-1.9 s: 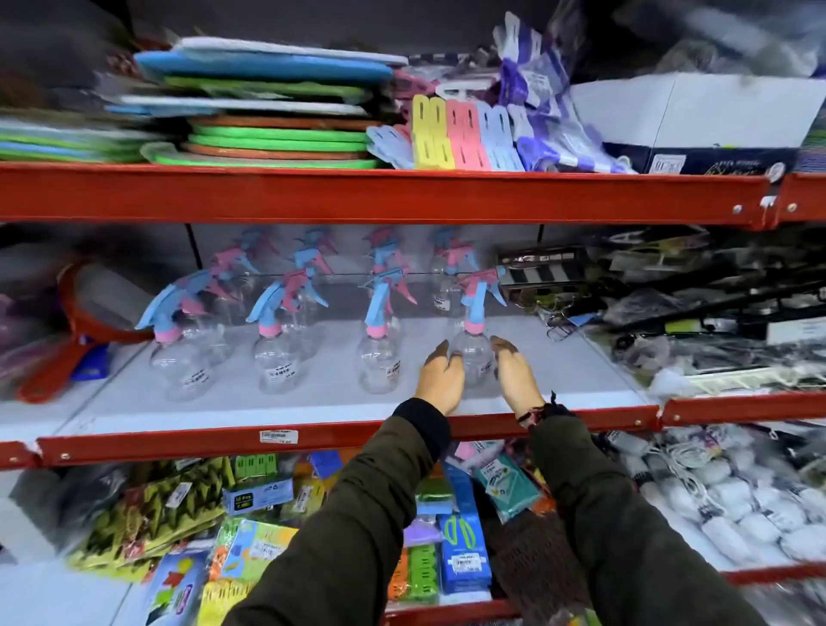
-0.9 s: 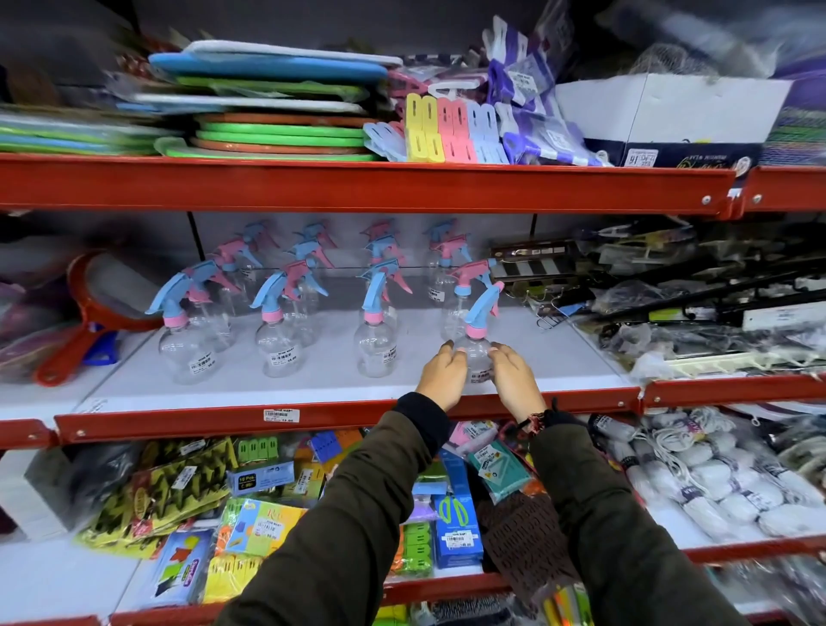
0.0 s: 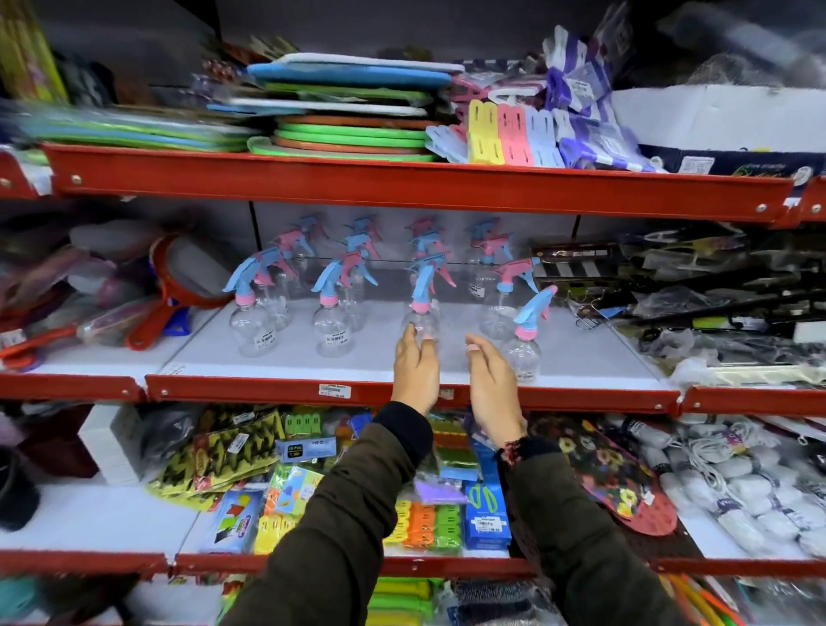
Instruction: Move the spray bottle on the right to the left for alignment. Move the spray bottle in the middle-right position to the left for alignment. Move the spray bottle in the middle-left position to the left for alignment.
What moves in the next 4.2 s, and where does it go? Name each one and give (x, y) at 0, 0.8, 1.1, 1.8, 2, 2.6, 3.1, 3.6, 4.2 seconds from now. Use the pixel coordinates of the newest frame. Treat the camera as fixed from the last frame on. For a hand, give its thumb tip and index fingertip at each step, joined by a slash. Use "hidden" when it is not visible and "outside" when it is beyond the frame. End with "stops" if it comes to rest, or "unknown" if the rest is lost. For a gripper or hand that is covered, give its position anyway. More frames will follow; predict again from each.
clear spray bottle with blue and pink trigger: (421, 320) (435, 346) stops
clear spray bottle with blue and pink trigger: (332, 319) (332, 319) (332, 319) (332, 319) (341, 323) (335, 343) stops
clear spray bottle with blue and pink trigger: (250, 319) (250, 319) (250, 319) (250, 319) (250, 319) (250, 319) (250, 319) (250, 319) (235, 339)
left hand: (428, 339)/(415, 324) (418, 344)/(426, 348) (419, 348)/(413, 342) (309, 313)/(304, 307) (314, 321)/(326, 318) (309, 342)/(329, 343) (255, 328)/(267, 317) (220, 309)/(234, 312) (213, 331)/(219, 345)
right hand: (475, 350)/(467, 336) (452, 349)/(440, 354) (458, 352)/(447, 352) (352, 322)/(350, 315) (346, 325)/(338, 320) (336, 345)/(343, 342) (294, 337)/(296, 322) (258, 317)/(267, 318) (252, 341)/(242, 357)

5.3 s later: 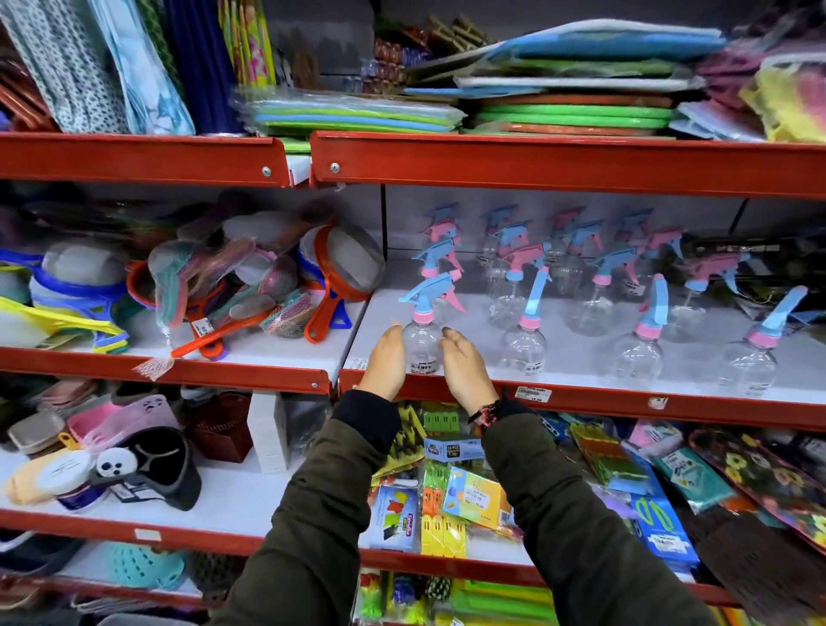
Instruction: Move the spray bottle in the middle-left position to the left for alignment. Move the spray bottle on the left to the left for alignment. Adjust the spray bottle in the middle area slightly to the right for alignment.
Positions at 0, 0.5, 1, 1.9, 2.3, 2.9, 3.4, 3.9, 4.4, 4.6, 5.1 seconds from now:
left hand: (399, 327)/(408, 328) (401, 323)/(406, 320) (433, 344)/(422, 331) (516, 336)/(525, 342) (514, 335)/(522, 348) (523, 343)/(506, 329) (653, 370)/(635, 353) (645, 360)/(645, 375) (636, 346)/(633, 359) (638, 341)/(646, 346) (644, 340)/(631, 347)
right hand: (442, 340)/(443, 328) (444, 346)/(446, 333) (510, 368)/(502, 344) (559, 360)/(537, 350) (554, 350)/(542, 335) (589, 368)/(575, 349) (732, 375)/(708, 352) (684, 362)/(663, 353) (691, 368)/(665, 383) (692, 356)/(669, 343) (685, 365)/(665, 349)

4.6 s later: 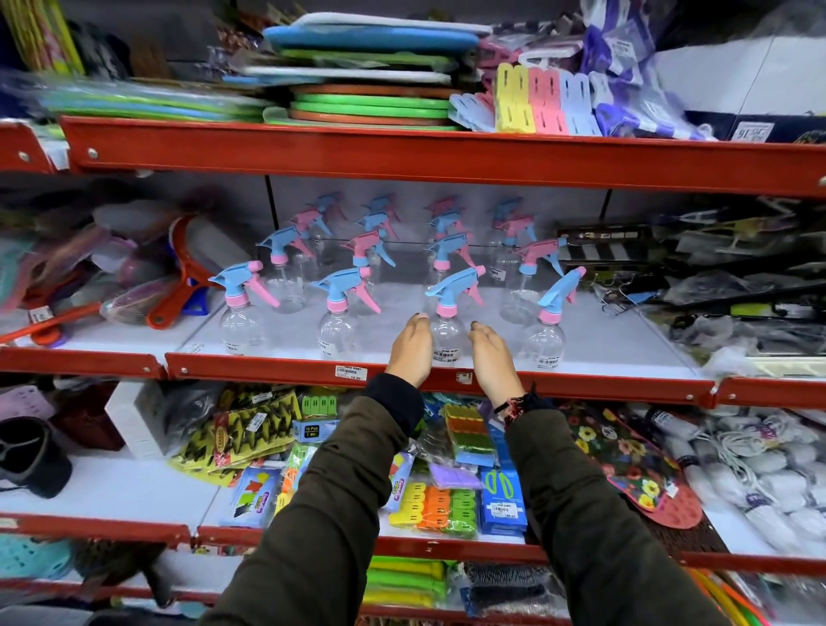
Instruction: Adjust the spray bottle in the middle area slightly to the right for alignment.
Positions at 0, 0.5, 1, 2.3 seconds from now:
left hand: (424, 320)/(440, 325) (432, 319)/(441, 327) (444, 338)/(433, 315) (548, 336)/(537, 327)
right hand: (475, 333)/(472, 322) (466, 341)/(466, 328) (506, 351)/(503, 327) (579, 350)/(571, 334)

